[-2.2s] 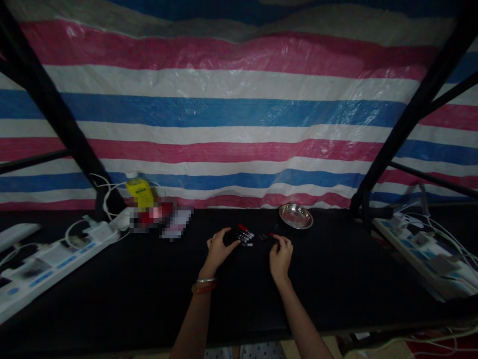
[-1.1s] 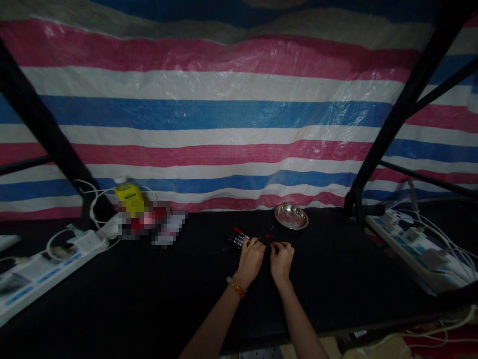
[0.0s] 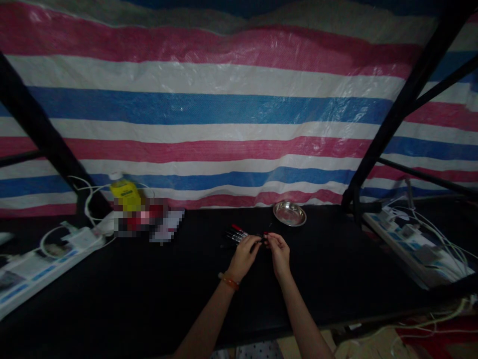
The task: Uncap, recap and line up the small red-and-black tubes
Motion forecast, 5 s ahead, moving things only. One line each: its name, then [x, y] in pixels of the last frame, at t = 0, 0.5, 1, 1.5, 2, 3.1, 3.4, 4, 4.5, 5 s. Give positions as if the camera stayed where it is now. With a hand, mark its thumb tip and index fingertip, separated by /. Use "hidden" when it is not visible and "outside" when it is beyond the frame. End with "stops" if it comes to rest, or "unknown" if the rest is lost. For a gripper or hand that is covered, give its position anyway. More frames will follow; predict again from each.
black pen-like tube: [236, 246] [236, 246] [236, 246] [236, 246] [236, 246] [236, 246] [236, 246] [236, 246] [236, 246] [221, 244]
black pen-like tube: [232, 237] [232, 237] [232, 237] [232, 237] [233, 238] [243, 233] [252, 234] [252, 228] [240, 232] [238, 235]
small black cap: [264, 239] [264, 240] [260, 240] [260, 236] [258, 236] [254, 238] hidden hidden hidden hidden
left hand: [260, 244]/[263, 241] [261, 246]/[266, 245] [260, 244]/[261, 243] [234, 233]/[221, 230] [232, 232]/[221, 225] [241, 228]/[237, 226] [250, 231]/[245, 233] [245, 226]/[247, 230] [234, 226]/[235, 231] [208, 233]/[203, 229]
right hand: [268, 236]/[269, 234] [269, 236]/[268, 232] [261, 240]/[261, 232] [264, 238]/[266, 230] [262, 239]/[262, 232] [257, 241]/[256, 238] [265, 238]/[265, 228] [262, 231]/[265, 224] [252, 232]/[253, 231] [247, 235]/[248, 234]

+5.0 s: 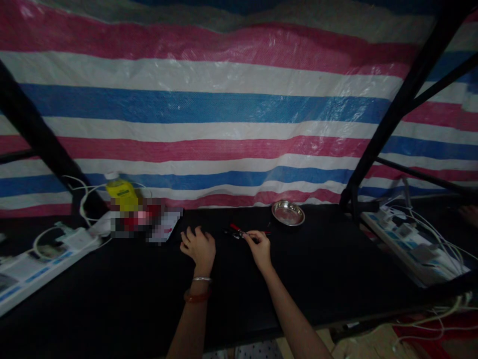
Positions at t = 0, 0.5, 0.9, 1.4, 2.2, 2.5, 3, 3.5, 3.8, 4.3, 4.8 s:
black pen-like tube: [219, 244] [205, 243] [194, 243] [211, 238] [213, 236] [213, 237] [214, 238] [214, 237] [215, 237] [217, 236] [222, 235]
left hand: [206, 233]/[201, 229] [209, 236]/[207, 229] [205, 240]/[208, 234] [217, 238]/[220, 234] [220, 236]/[216, 229] [221, 237]/[221, 232] [219, 237]/[221, 233] [221, 236]/[221, 233] [221, 237]/[222, 233] [226, 236]/[223, 232] [233, 235]/[225, 231]

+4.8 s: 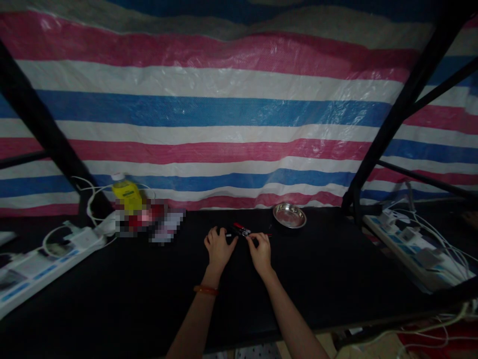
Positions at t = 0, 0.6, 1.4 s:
black pen-like tube: [223, 236] [226, 235] [211, 228]
left hand: [234, 237]/[226, 233] [232, 237]/[228, 234] [215, 226]/[213, 224]

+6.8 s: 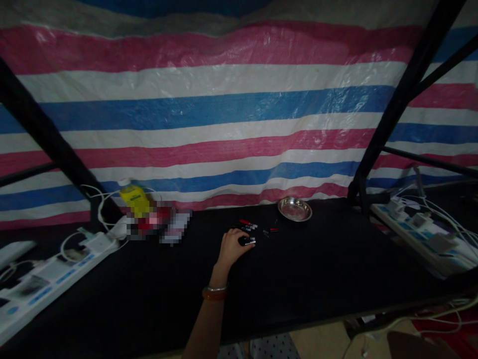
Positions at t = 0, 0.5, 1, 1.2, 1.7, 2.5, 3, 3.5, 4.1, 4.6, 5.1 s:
left hand: [253, 245]/[250, 237] [255, 245]/[251, 237] [246, 233]/[246, 229] [256, 239]/[259, 233] [265, 244]/[272, 238] [265, 238]/[269, 232] [266, 239]/[270, 234] [241, 227]/[240, 222] [230, 231]/[231, 229] [232, 230]/[232, 232] [242, 226]/[244, 226]

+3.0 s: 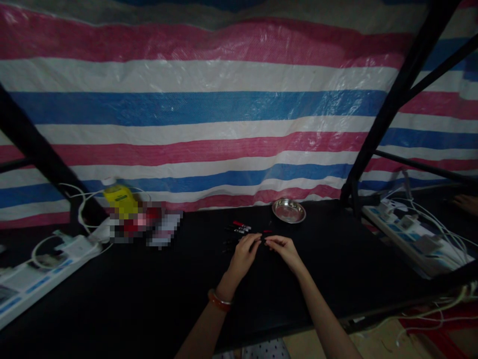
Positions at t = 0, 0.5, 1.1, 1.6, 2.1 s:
small black cap: [263, 239] [256, 233] stops
left hand: [259, 242]/[263, 237] [233, 229]/[233, 224] [222, 234]/[224, 232] [224, 233]/[224, 234] [235, 229]/[237, 228]
right hand: [266, 242]/[265, 240] [260, 235]/[260, 233] [258, 231]/[257, 230] stops

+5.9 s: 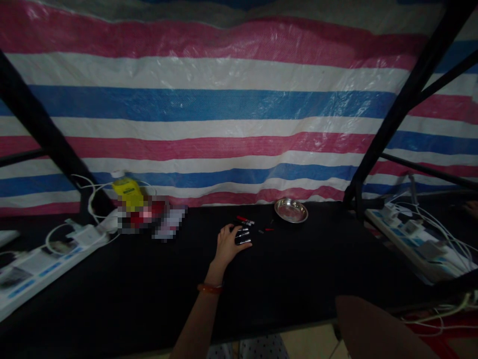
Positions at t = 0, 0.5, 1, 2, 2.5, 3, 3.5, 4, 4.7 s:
small black cap: [261, 231] [261, 231] [260, 232] [257, 233] [254, 232] [253, 231] [255, 232] [261, 225] [255, 224]
left hand: [249, 244]/[243, 228] [251, 243]/[245, 228] [257, 241]/[253, 228] [252, 234]/[254, 232] [250, 234]/[253, 231] [249, 234]/[253, 231] [253, 237]/[257, 232] [239, 227]/[236, 219] [234, 226]/[236, 220]

